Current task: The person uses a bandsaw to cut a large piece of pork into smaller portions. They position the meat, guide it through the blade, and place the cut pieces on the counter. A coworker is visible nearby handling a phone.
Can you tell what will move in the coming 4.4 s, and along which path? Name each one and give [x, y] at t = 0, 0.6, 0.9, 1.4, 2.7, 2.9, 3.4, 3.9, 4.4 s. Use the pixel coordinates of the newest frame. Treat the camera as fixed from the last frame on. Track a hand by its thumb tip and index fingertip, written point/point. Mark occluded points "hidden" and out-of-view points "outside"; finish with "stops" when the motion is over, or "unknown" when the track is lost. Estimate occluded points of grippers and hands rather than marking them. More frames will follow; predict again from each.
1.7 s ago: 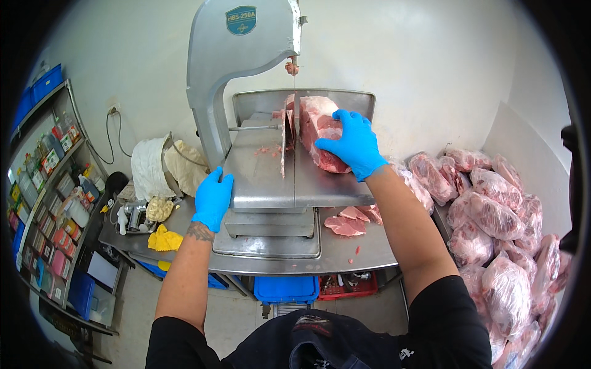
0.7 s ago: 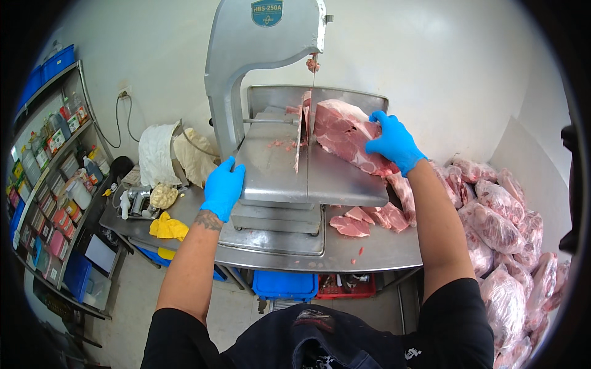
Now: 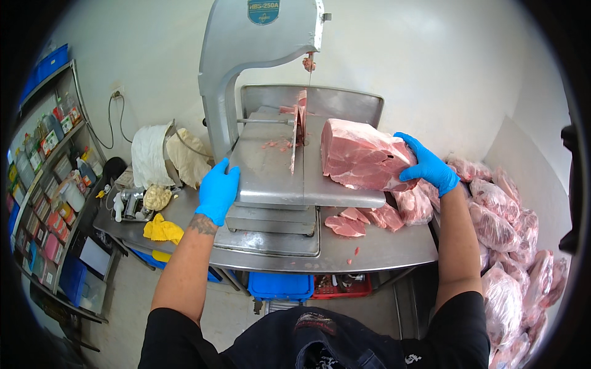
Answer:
large piece of pork: [366, 155] [350, 157] [347, 167] [344, 163] [332, 133] [332, 128] [332, 120] [342, 125] [348, 132]
right hand: [404, 178]/[395, 136] [390, 179]/[382, 136] [392, 191]/[382, 144] [381, 187]/[377, 139] [358, 146]/[367, 121] [356, 140]/[365, 117] [353, 131]/[362, 112] [364, 140]/[369, 116] [366, 143]/[364, 115]

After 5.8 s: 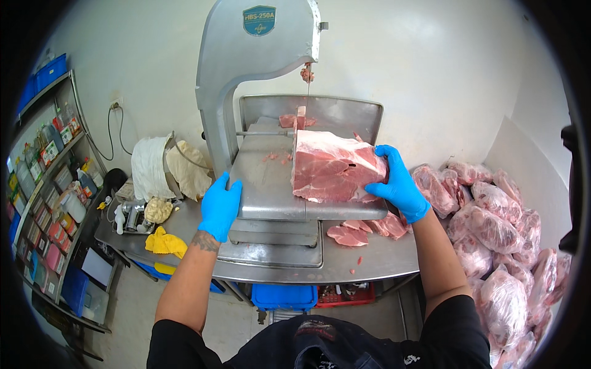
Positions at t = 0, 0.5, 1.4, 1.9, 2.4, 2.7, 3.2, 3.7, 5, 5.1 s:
large piece of pork: [338, 167] [335, 158] [330, 141] [329, 128] [328, 129] [327, 129] [328, 129] [329, 129] [352, 177] [350, 182]
left hand: [237, 183]/[224, 173] [237, 184]/[223, 174] [235, 190]/[221, 180] [235, 186]/[222, 176] [234, 186]/[221, 178] [233, 184]/[221, 175] [231, 183]/[221, 173] [232, 185]/[220, 176] [323, 207]/[310, 173] [323, 215]/[311, 183]
right hand: [369, 188]/[375, 153] [363, 175]/[369, 145] [351, 152]/[358, 127] [349, 140]/[353, 116] [354, 142]/[355, 118] [356, 142]/[360, 119] [351, 140]/[353, 114] [344, 136]/[342, 113] [393, 204]/[395, 165] [392, 205]/[395, 167]

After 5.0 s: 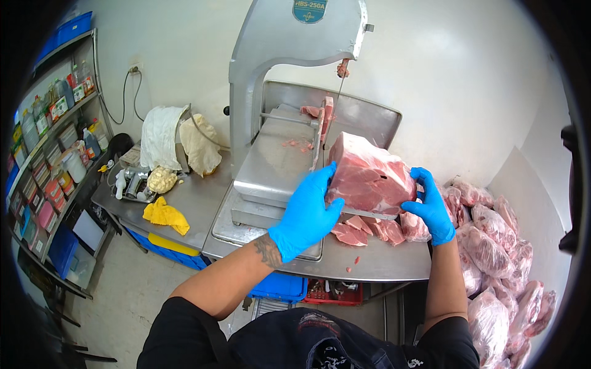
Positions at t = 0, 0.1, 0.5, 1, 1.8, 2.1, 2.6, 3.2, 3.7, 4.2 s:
large piece of pork: [370, 175] [368, 180] [360, 178] [358, 177] [356, 164] [356, 161] [356, 157] [353, 152] [352, 149] [351, 146]
left hand: [339, 200]/[333, 164] [339, 207]/[332, 174] [305, 189]/[304, 169] [261, 165]/[249, 150] [260, 164]/[249, 151] unknown
right hand: [403, 208]/[411, 172] [402, 209]/[410, 174] [390, 209]/[402, 173] [385, 202]/[395, 169] [380, 186]/[389, 158] [379, 182]/[389, 156] [377, 177]/[387, 151] [374, 170]/[384, 146] [371, 164]/[382, 142] [370, 161]/[381, 140]

